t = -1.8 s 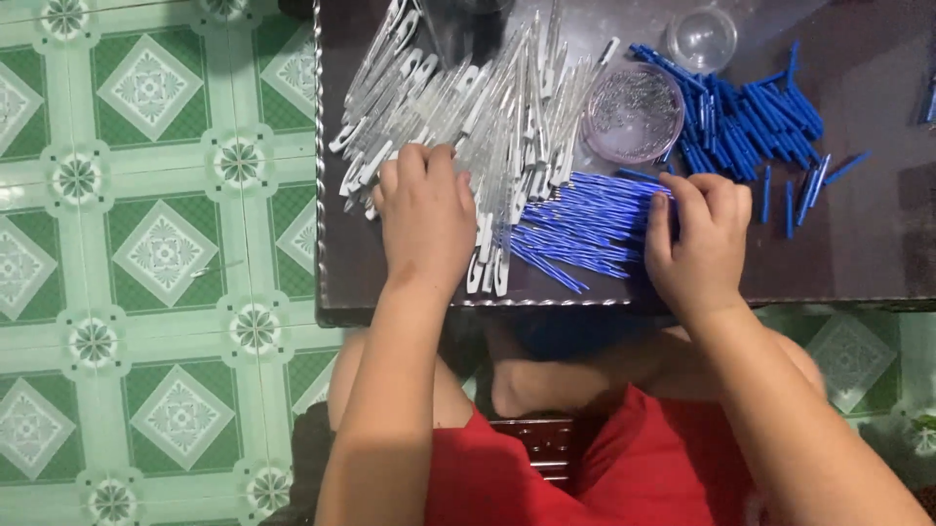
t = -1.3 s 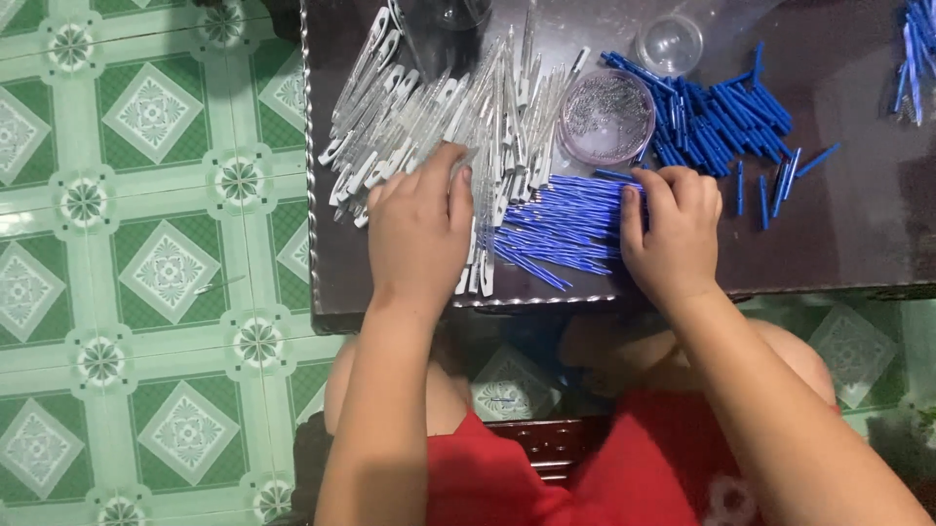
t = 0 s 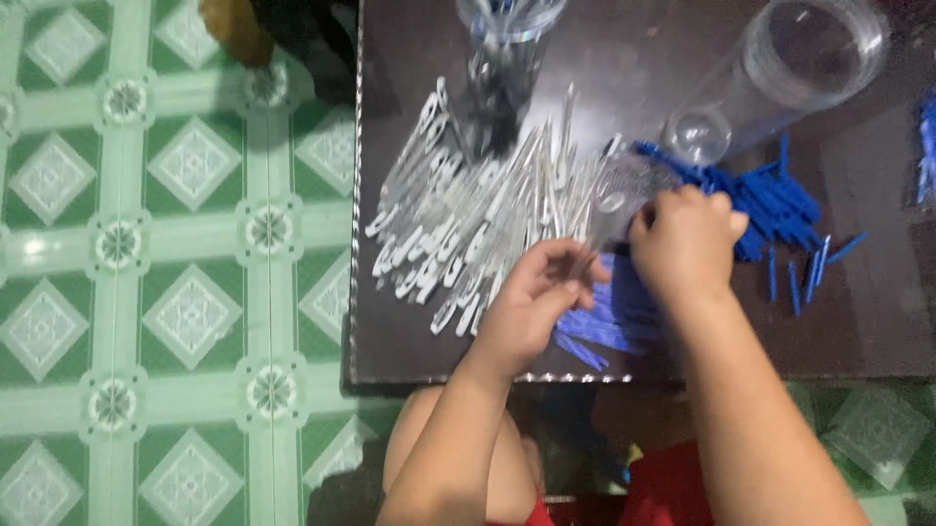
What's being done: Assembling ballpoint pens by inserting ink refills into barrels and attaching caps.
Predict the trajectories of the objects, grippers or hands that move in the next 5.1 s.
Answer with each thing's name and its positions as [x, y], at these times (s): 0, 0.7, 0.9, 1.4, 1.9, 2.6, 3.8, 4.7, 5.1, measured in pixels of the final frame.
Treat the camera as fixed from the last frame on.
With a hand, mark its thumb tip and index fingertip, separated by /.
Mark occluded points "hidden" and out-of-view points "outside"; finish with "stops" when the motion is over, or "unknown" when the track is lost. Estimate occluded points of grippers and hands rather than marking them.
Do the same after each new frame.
clear pen barrel with white clip: [594, 243] [600, 251] [593, 251] [598, 264] [597, 268] [603, 285] [581, 282] [589, 298] [635, 344]
thin blue ink refill: hidden hidden hidden hidden hidden hidden [653, 259] [652, 267] [670, 325]
left hand: [579, 285]/[585, 250] [587, 271]/[599, 257] [583, 270]/[596, 257] [597, 276]/[609, 251] [595, 278]/[604, 252] [607, 288]/[615, 254] [594, 280]/[605, 259] [604, 292]/[617, 272] [647, 345]/[664, 321]
right hand: [640, 220]/[655, 223] [652, 193]/[654, 178] [637, 207]/[648, 205] [644, 232]/[641, 216] [635, 247]/[626, 232] [642, 267]/[623, 254] [713, 262]/[691, 254] [697, 267]/[699, 262] [713, 321]/[690, 296]

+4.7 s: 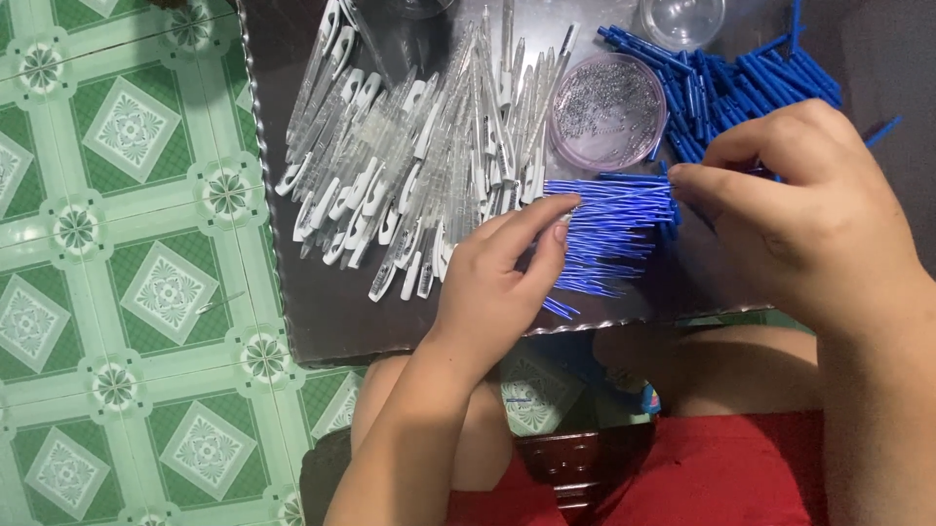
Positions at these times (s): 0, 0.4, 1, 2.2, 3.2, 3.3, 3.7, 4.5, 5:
clear pen barrel with white clip: [544, 243] [601, 294] [556, 274] [551, 275] [545, 267] [543, 267] [546, 266] [574, 297] [576, 283]
thin blue ink refill: [622, 193] [644, 265] [611, 238] [610, 241] [601, 231] [600, 231] [593, 235] hidden hidden
blue plastic pen plunger: hidden hidden hidden [679, 192] [711, 127] [710, 133] [644, 182] [611, 243] [613, 230]
left hand: [560, 234]/[577, 205] [614, 294]/[636, 260] [596, 255]/[614, 251] [591, 257]/[607, 246] [586, 250]/[604, 236] [585, 249]/[604, 238] [584, 247]/[604, 236] [595, 260]/[599, 269] [602, 275]/[605, 270]
right hand: [678, 186]/[680, 181] [696, 257]/[668, 227] [710, 223]/[719, 209] [696, 191]/[673, 182] [709, 135]/[734, 54] [708, 138]/[732, 65] [644, 193]/[652, 131] [626, 250]/[617, 237] [592, 247]/[655, 265]

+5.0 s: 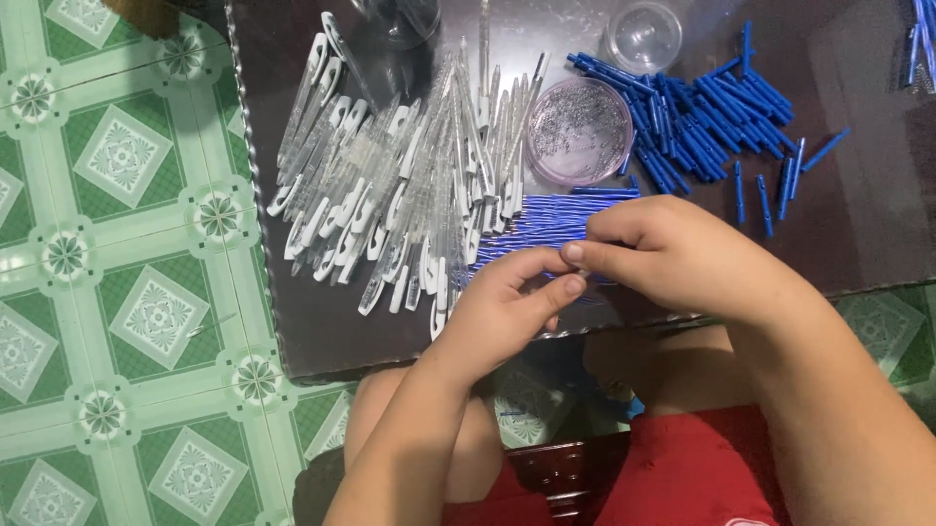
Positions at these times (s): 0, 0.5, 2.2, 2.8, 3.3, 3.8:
left hand: [580, 281]/[582, 276] [555, 272]/[578, 231] [560, 261]/[584, 229] [554, 258]/[579, 229] [550, 249]/[577, 227] [484, 226]/[488, 200]
right hand: [569, 255]/[628, 270] [607, 222]/[589, 182] [635, 41]/[663, 45] unknown

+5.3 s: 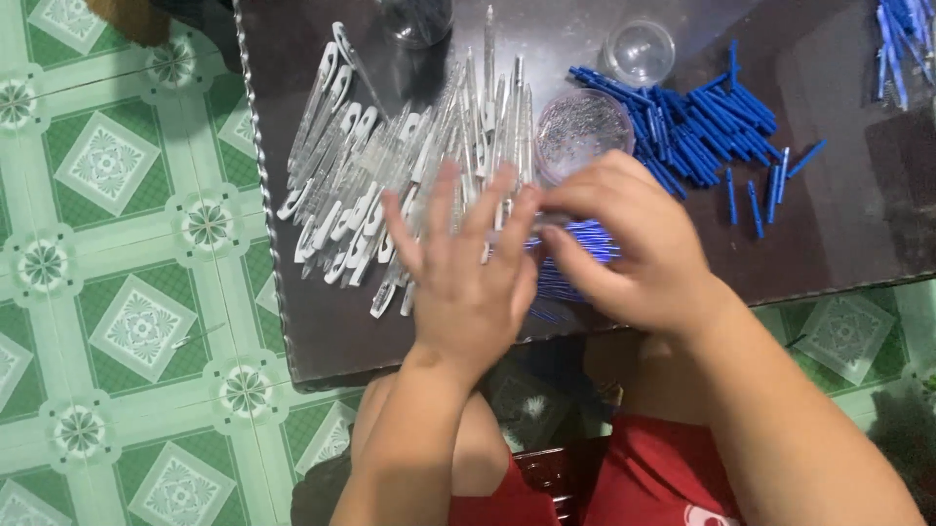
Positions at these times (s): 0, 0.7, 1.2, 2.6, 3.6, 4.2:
clear pen barrel with white clip: [532, 238] [501, 242] [513, 255] [532, 321] [526, 315] [518, 313]
small metal spring: hidden hidden hidden [561, 255] [541, 245] [532, 244]
left hand: [531, 235]/[523, 189] [518, 234]/[519, 190] [530, 239]/[549, 208] [552, 261]/[572, 260] [540, 255]/[553, 262] [533, 254]/[548, 267]
right hand: [550, 220]/[541, 198] [594, 154]/[604, 160] [603, 165]/[593, 151] [571, 238]/[586, 204] [571, 241]/[590, 243] [580, 225]/[587, 215]

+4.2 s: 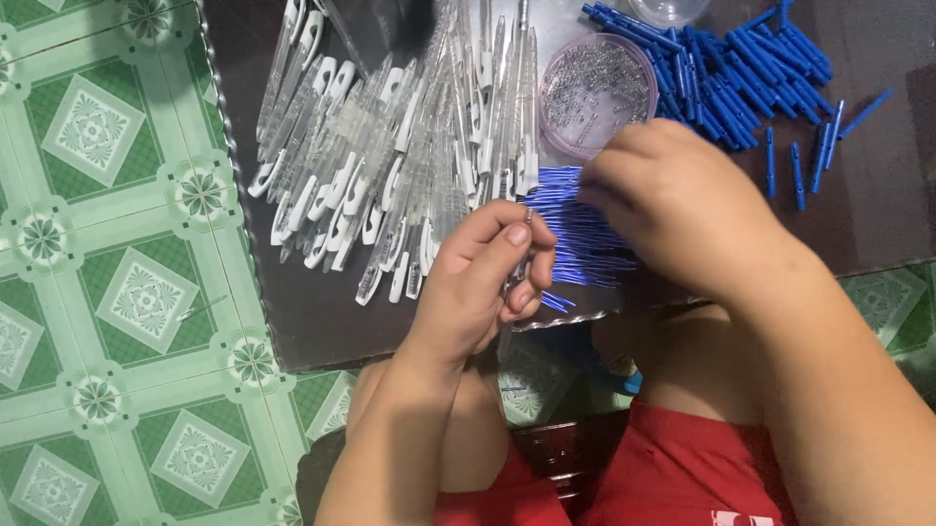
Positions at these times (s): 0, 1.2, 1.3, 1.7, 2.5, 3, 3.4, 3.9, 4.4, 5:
small metal spring: [528, 216] [559, 236] [559, 237] [556, 236] hidden hidden hidden hidden hidden hidden
thin blue ink refill: hidden [679, 150] [671, 149] [671, 154] [587, 219] [579, 233] [571, 220] [550, 213] [618, 276] [619, 276]
blue plastic pen plunger: hidden hidden hidden hidden hidden hidden hidden [693, 183] [768, 189] [771, 205]
left hand: [529, 229]/[546, 242] [551, 247]/[570, 254] [552, 246]/[570, 255] [548, 244]/[566, 252] [561, 256]/[579, 266] [560, 255]/[578, 273] [549, 250]/[571, 236] [541, 238]/[564, 238] [597, 297]/[609, 316] [595, 298]/[608, 317]
right hand: [585, 193]/[594, 180] [646, 184]/[612, 184] [640, 184]/[605, 188] [636, 183]/[603, 186] [690, 202]/[712, 206] [661, 234]/[698, 238] [685, 229]/[706, 227] [747, 196]/[735, 179] [880, 155]/[829, 153] [888, 174]/[832, 171]

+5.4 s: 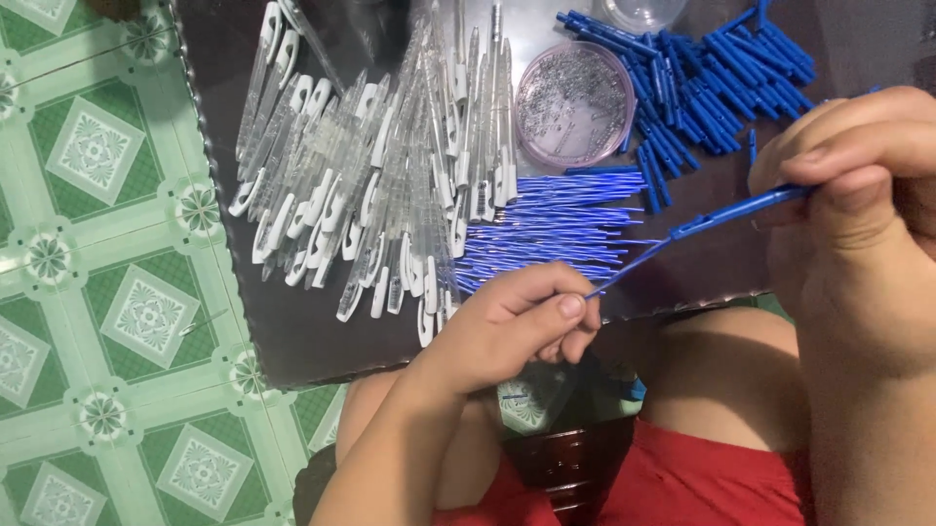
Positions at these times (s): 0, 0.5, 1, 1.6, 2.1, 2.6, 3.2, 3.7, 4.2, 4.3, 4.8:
thin blue ink refill: [603, 288] [611, 295] [619, 291] hidden hidden hidden hidden hidden hidden hidden [546, 362]
blue plastic pen plunger: [739, 210] [754, 223] [741, 220] [606, 275] [599, 277] [599, 279] [601, 285] [585, 287] [588, 284] [590, 281] hidden
left hand: [582, 303]/[593, 326] [582, 313]/[597, 337] [587, 312]/[597, 337] [569, 291]/[604, 279] [572, 287]/[610, 266] [576, 281]/[608, 268] [583, 288]/[610, 274] [582, 277]/[600, 282] [590, 280]/[599, 280] [591, 277]/[603, 281] [587, 277]/[612, 278]
right hand: [851, 188]/[797, 184] [832, 172]/[780, 171] [841, 186]/[782, 180] [640, 243]/[631, 226] [624, 253]/[611, 235] [619, 250]/[607, 229] [619, 264]/[610, 249] [599, 288]/[591, 276] [604, 285]/[591, 268] stops

